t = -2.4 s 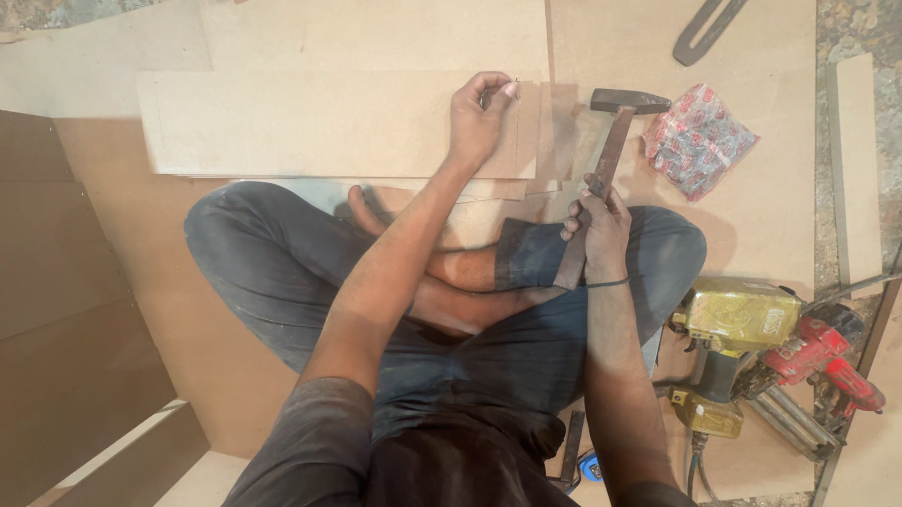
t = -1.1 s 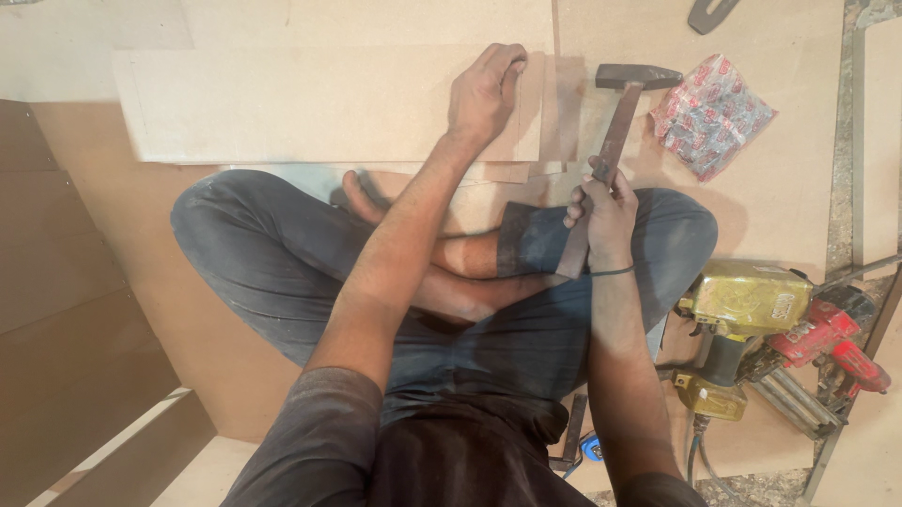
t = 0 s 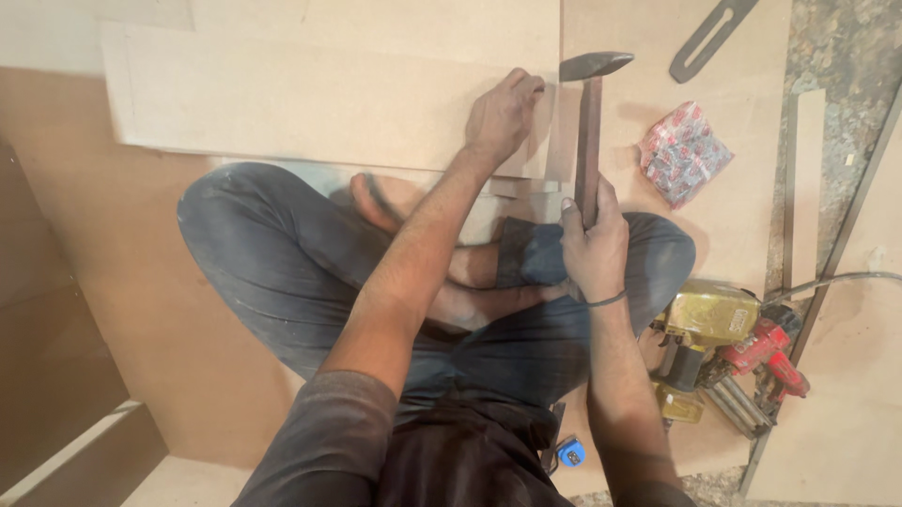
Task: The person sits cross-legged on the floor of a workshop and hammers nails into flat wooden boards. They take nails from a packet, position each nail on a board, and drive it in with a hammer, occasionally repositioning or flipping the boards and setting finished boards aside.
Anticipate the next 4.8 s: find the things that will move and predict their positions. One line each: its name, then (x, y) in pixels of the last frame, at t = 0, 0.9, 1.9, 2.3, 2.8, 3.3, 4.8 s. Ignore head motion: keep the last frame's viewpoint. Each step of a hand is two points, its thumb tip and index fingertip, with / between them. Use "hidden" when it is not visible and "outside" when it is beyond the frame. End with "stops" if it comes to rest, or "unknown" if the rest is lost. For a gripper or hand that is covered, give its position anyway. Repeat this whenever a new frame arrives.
hammer with dark wooden handle: (589, 134) (586, 137) (587, 132) (588, 133) (559, 148) (571, 164) (575, 141)
left hand: (535, 94)/(541, 86) (533, 96)/(536, 92) (506, 100)/(508, 96) (510, 104)/(511, 99) (510, 108)/(510, 100) (498, 120)/(491, 117) (501, 115)/(488, 112)
right hand: (566, 203)/(584, 171) (567, 201)/(587, 167) (568, 196)/(589, 165) (566, 200)/(586, 167) (555, 207)/(572, 175) (596, 207)/(609, 177) (568, 191)/(577, 187)

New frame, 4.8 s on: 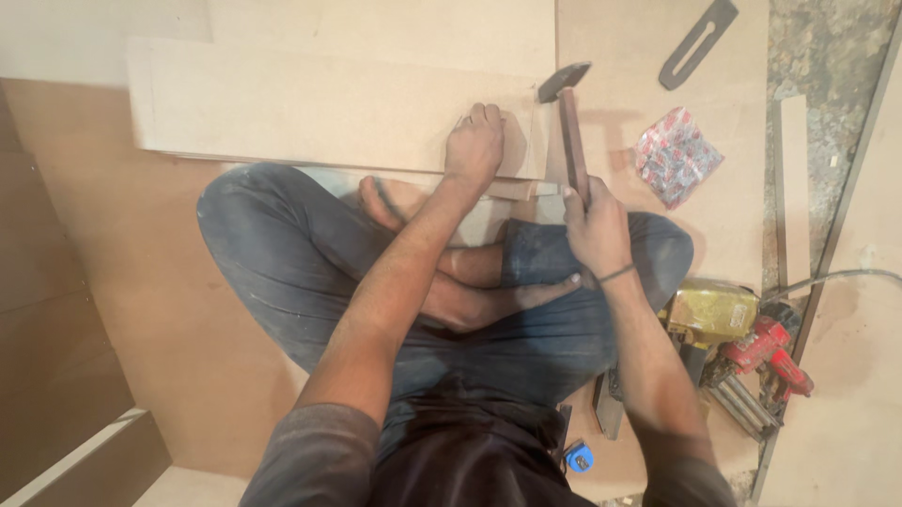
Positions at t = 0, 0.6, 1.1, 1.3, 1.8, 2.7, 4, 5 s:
hammer with dark wooden handle: (574, 141) (589, 161) (582, 169) (581, 170) (585, 168) (599, 176) stops
small steel nail: hidden hidden hidden hidden (537, 211) (521, 141) (533, 148) (535, 150)
left hand: (502, 122)/(489, 120) (493, 116)/(486, 113) (491, 122)/(479, 121) (494, 124)/(490, 124) (536, 217)/(529, 226) (521, 143)/(524, 142) (527, 148)/(532, 144) (528, 154)/(533, 148)
right hand: (569, 188)/(577, 185) (570, 206)/(561, 201) (555, 206)/(553, 202) (554, 205)/(553, 202) (542, 210)/(554, 201) (554, 206)/(563, 203) (554, 202)/(561, 201) (556, 221)/(562, 214)

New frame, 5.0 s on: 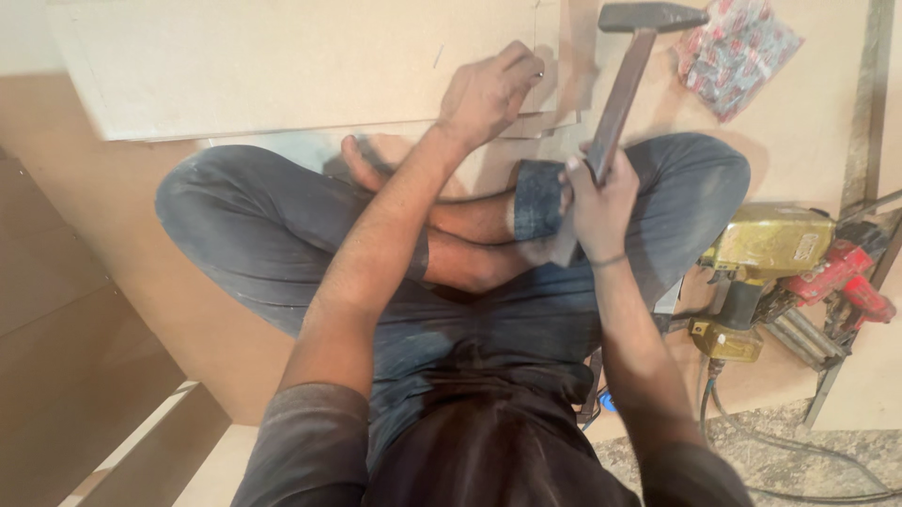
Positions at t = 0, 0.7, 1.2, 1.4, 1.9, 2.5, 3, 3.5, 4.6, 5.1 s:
hammer with dark wooden handle: (619, 101) (608, 121) (589, 132) (588, 131) (565, 147) (596, 151) (605, 146) (593, 117) (600, 121) (566, 141)
left hand: (532, 80)/(537, 71) (535, 83)/(539, 73) (534, 82)/(535, 76) (533, 83)/(536, 78) (531, 79)/(536, 69) (525, 82)/(527, 72) (535, 74)/(527, 62) (535, 75)/(532, 42) stops
right hand: (572, 161)/(580, 151) (585, 199)/(598, 181) (575, 202)/(591, 185) (571, 202)/(587, 182) (563, 201)/(581, 185) (582, 215)/(599, 191) (586, 217)/(597, 196) (588, 197)/(602, 171) (579, 194)/(595, 172) (568, 196)/(583, 173)

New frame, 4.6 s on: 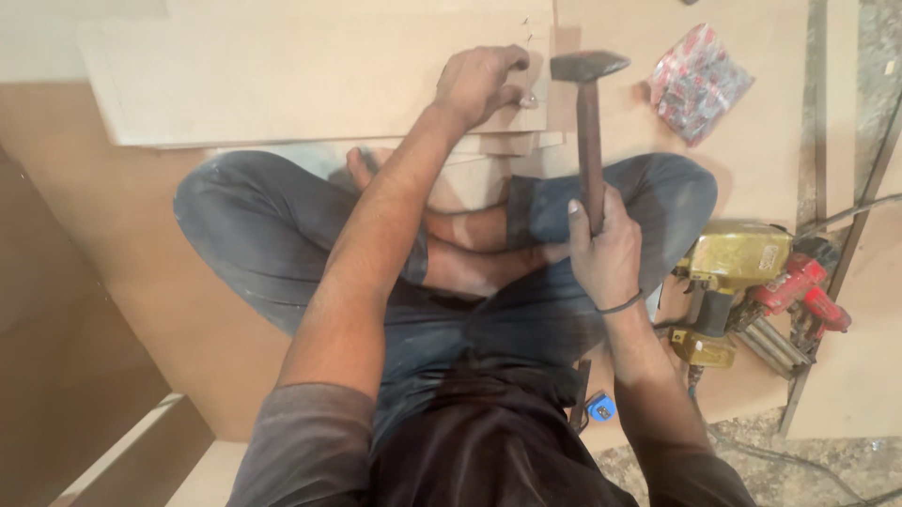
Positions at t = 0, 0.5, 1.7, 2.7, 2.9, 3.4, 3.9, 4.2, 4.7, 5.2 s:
hammer with dark wooden handle: (589, 135) (560, 168) (578, 147) (611, 77) (548, 123) stops
long pale wooden board: (321, 76) (321, 76) (321, 76) (321, 76) (321, 76) (367, 84) (411, 70) (473, 100) (478, 84) outside
left hand: (525, 99)/(522, 66) (521, 96)/(523, 66) (438, 78)/(422, 70) (339, 115)/(346, 86) (386, 105)/(389, 91) (420, 108)/(431, 107) (414, 134)/(422, 134) (423, 133)/(431, 127) (411, 97)/(424, 90) outside
right hand: (569, 204)/(583, 185) (559, 205)/(572, 185) (564, 203)/(579, 180) (609, 66)/(636, 49) (538, 48)/(553, 23) (580, 79)/(589, 71) (599, 82)/(616, 68) (662, 158)/(691, 148) (569, 307)/(631, 292) (744, 51)/outside

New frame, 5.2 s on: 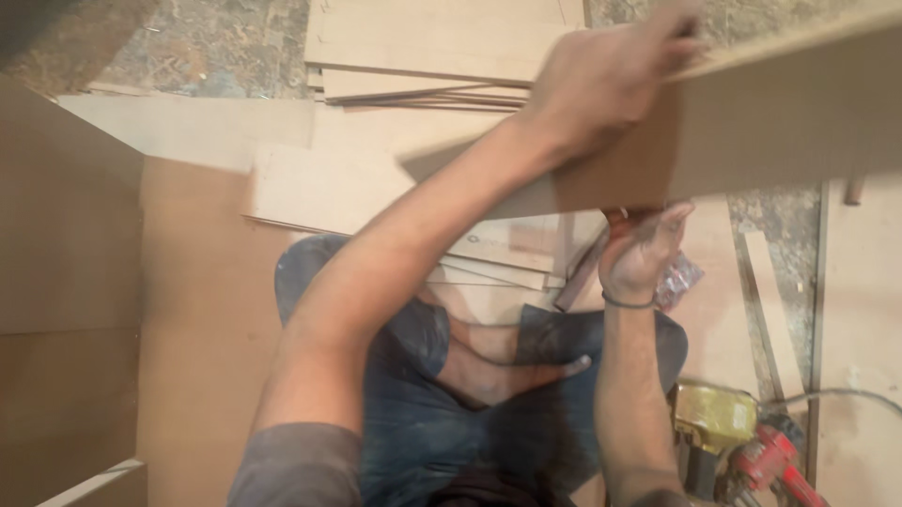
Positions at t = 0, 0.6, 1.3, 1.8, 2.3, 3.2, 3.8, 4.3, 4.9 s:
long pale wooden board: (691, 127) (449, 214) (388, 188) stops
small steel nail: hidden hidden hidden hidden (528, 262) (522, 247) (526, 240) stops
left hand: (678, 55)/(679, 29) (446, 152)/(439, 145) (475, 158)/(478, 161) (500, 223)/(501, 226) (529, 257)/(528, 255) (522, 248)/(526, 246) (521, 241)/(527, 239) stops
right hand: (693, 219)/(683, 169) (443, 239)/(433, 236) (539, 269)/(562, 247) (535, 262)/(544, 245) (528, 267)/(530, 262) (555, 263)/(563, 251) (567, 284)/(573, 277) (568, 283)/(573, 276) (575, 277)/(581, 272)

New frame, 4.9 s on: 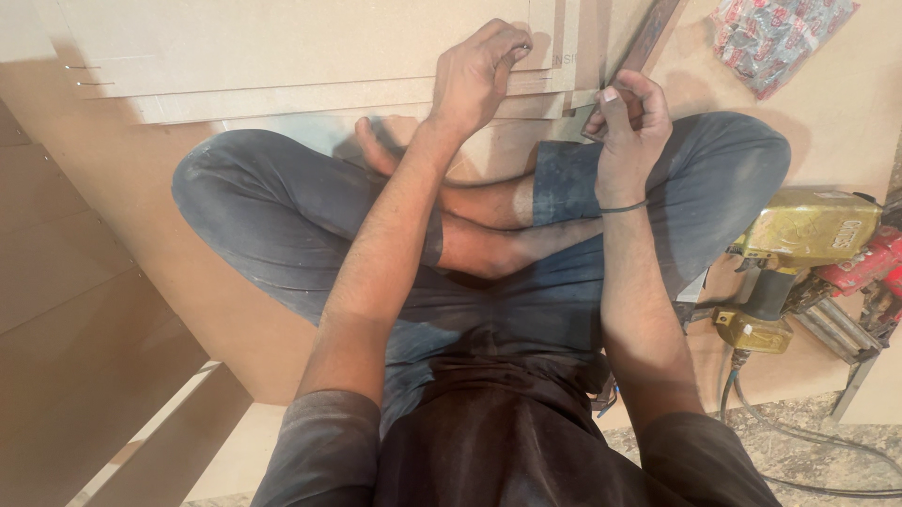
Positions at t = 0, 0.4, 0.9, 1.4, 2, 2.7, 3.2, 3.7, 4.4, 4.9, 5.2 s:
hammer with dark wooden handle: (647, 34) (647, 34) (661, 29) (508, 156) (421, 189) (426, 247) (376, 290) (334, 182) (284, 247) hidden (361, 256)
left hand: (518, 51)/(524, 42) (517, 51)/(525, 44) (517, 52)/(530, 43) (520, 52)/(531, 43) (517, 53)/(532, 41) (516, 56)/(530, 45) (512, 56)/(509, 44) (511, 57)/(487, 53) stops
right hand: (608, 90)/(619, 76) (640, 55)/(664, 42) (644, 31)/(647, 33) (600, 171)/(615, 139) (565, 185)/(593, 143) (564, 192)/(589, 148) (575, 192)/(599, 147) (576, 182)/(602, 135) (588, 172)/(611, 123) (589, 171)/(611, 120) (582, 172)/(603, 126)

